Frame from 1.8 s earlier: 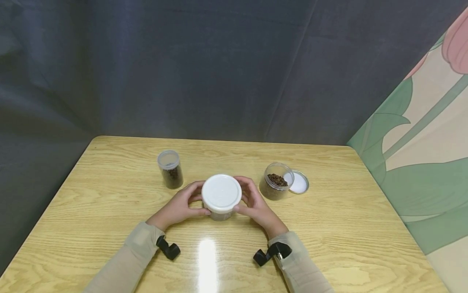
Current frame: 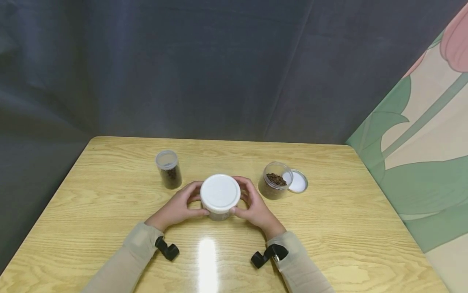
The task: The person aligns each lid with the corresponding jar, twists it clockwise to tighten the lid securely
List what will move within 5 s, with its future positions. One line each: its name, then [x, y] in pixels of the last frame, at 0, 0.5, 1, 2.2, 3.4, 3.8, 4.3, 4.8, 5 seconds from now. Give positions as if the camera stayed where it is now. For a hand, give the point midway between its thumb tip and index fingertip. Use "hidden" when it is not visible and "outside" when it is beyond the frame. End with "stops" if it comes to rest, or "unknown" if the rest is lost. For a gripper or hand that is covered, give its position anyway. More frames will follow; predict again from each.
white plastic lid: [220, 192] [220, 192] [220, 189] [219, 178] [217, 168] stops
wide labeled jar: [220, 211] [219, 211] [219, 209] [217, 197] [215, 186] [216, 185] [214, 186] [211, 186] [211, 186]
left hand: [215, 197] [215, 197] [215, 196] [213, 183] [208, 175] [207, 175] [206, 174] [206, 174] [212, 177]
right hand: [235, 193] [235, 193] [236, 190] [238, 179] [235, 173] [236, 173] [237, 173] [241, 166] [249, 162]

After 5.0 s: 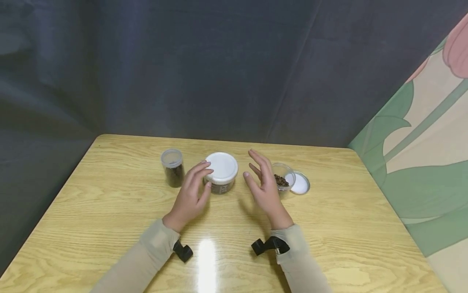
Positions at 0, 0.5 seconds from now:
left hand: [216, 176] [245, 183]
right hand: [253, 162] [286, 152]

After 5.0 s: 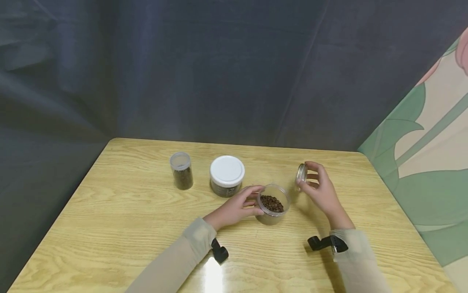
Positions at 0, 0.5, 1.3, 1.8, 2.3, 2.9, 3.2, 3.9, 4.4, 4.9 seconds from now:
clear jar of brown pieces: [272, 204] [268, 208] [265, 210] [261, 216] [262, 218] stops
gold metal lid: [301, 177] [297, 179] [285, 190] [274, 199] [270, 201] [267, 204] stops
left hand: [269, 199] [265, 202] [261, 205] stops
right hand: [307, 171] [305, 175] [292, 196] [279, 208] [272, 209] [269, 210] [277, 202] stops

